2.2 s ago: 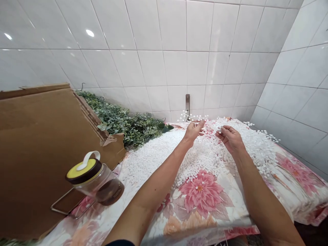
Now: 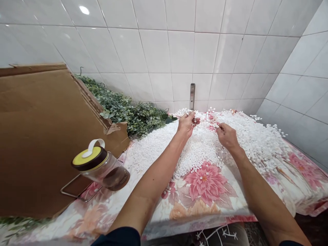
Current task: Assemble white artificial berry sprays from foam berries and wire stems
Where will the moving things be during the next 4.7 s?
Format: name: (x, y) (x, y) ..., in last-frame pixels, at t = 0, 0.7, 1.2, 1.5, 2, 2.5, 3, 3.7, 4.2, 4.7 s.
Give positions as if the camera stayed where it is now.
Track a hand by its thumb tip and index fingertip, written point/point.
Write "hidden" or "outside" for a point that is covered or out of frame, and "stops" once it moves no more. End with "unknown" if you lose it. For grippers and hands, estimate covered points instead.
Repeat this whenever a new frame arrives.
white plastic berry spray: (189, 114) (187, 112) (181, 96) (185, 97) (189, 101) (189, 101) (184, 97) (180, 102) (173, 114) (168, 129)
left hand: (197, 110)/(194, 114) (200, 109)/(196, 112) (193, 112)/(191, 113) (196, 112)/(195, 112) (200, 112)/(199, 113) (196, 114)/(196, 111) (194, 109)/(191, 105) (192, 116)/(188, 115) (185, 123)/(181, 122) (176, 139)/(175, 135)
right hand: (218, 128)/(215, 128) (230, 127)/(229, 126) (233, 129)/(233, 127) (217, 133)/(217, 128) (209, 119)/(208, 109) (209, 119)/(208, 116) (219, 126)/(217, 124) (222, 128)/(221, 123) (210, 123)/(209, 114) (188, 133)/(187, 134)

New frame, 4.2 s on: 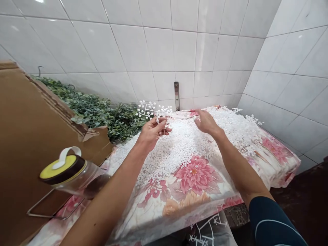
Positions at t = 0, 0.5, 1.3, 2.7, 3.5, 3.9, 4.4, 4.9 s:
white plastic berry spray: (155, 112) (152, 128) (165, 136) (168, 137) (168, 140) (169, 140) (168, 140) (169, 137)
left hand: (168, 121)/(165, 120) (162, 137)/(161, 133) (162, 134)/(164, 138) (165, 136)/(166, 133) (164, 138)/(166, 140) (166, 138)/(166, 140) (169, 140)/(170, 141) (167, 140)/(168, 139)
right hand: (195, 119)/(193, 110) (174, 130)/(173, 132) (174, 130)/(176, 133) (175, 131)/(176, 133) (173, 135)/(176, 139) (170, 137)/(175, 143) (178, 131)/(178, 126) (170, 130)/(167, 130)

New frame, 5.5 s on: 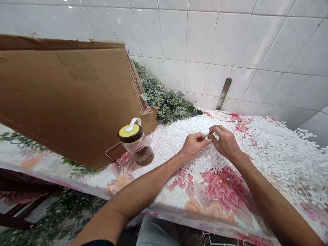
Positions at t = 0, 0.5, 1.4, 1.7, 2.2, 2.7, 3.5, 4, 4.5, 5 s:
white plastic berry spray: (210, 136) (209, 135) (206, 137) (200, 134) (205, 134) (210, 136) (207, 135) (209, 135) (212, 138) (212, 139)
left hand: (214, 141)/(209, 142) (208, 137)/(207, 134) (205, 129)/(207, 135) (197, 125)/(199, 127) (200, 126)/(200, 125) (206, 130)/(206, 133) (203, 128)/(202, 130) (204, 128)/(202, 126) (207, 131)/(205, 134) (214, 144)/(208, 139)
right hand: (211, 134)/(209, 135) (216, 129)/(216, 128) (209, 132)/(209, 132) (213, 131)/(213, 131) (209, 133)/(211, 133) (214, 129)/(218, 130) (208, 134)/(212, 126) (216, 126)/(219, 125) stops

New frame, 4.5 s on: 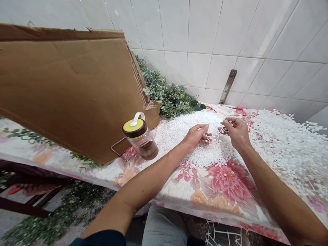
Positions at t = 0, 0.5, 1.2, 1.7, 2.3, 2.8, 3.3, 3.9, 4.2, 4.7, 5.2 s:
left hand: (212, 125)/(209, 128) (219, 138)/(212, 133) (217, 134)/(213, 136) (215, 129)/(212, 133) (219, 140)/(214, 139) (218, 137)/(212, 138) (216, 135)/(211, 138) (214, 135)/(211, 138) (215, 137)/(213, 140) stops
right hand: (222, 120)/(225, 119) (222, 121)/(225, 118) (223, 120)/(225, 118) (215, 135)/(215, 137) (221, 130)/(222, 134) (217, 133)/(219, 135) (214, 134)/(215, 137) (213, 137)/(216, 143) stops

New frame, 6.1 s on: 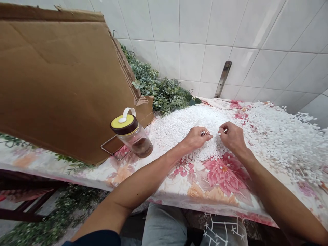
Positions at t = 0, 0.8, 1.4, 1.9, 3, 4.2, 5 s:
white plastic berry spray: (207, 133) (202, 128) (205, 130) (205, 131) (206, 131) stops
left hand: (213, 136)/(209, 138) (210, 127)/(205, 131) (211, 127)/(206, 133) (212, 128)/(206, 133) (208, 131)/(207, 133) (211, 128)/(207, 132) (213, 128)/(209, 133)
right hand: (220, 130)/(220, 130) (217, 128)/(216, 130) (208, 133)/(208, 133) (211, 133)/(211, 135) (211, 135)/(210, 135) (210, 131)/(210, 133) (210, 132)/(211, 135)

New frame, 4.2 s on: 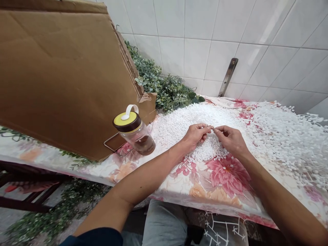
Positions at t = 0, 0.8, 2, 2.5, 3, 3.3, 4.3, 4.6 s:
left hand: (215, 126)/(211, 130) (218, 127)/(213, 132) (217, 130)/(214, 134) (217, 133)/(213, 134) (216, 136)/(214, 136) (215, 134)/(214, 136) (215, 125)/(215, 127) (217, 127)/(221, 127)
right hand: (214, 130)/(214, 132) (213, 131)/(214, 134) (225, 126)/(226, 127) (218, 133)/(216, 133) (217, 133)/(216, 133) (219, 135)/(218, 136) (213, 134)/(211, 134) (216, 129)/(214, 131)

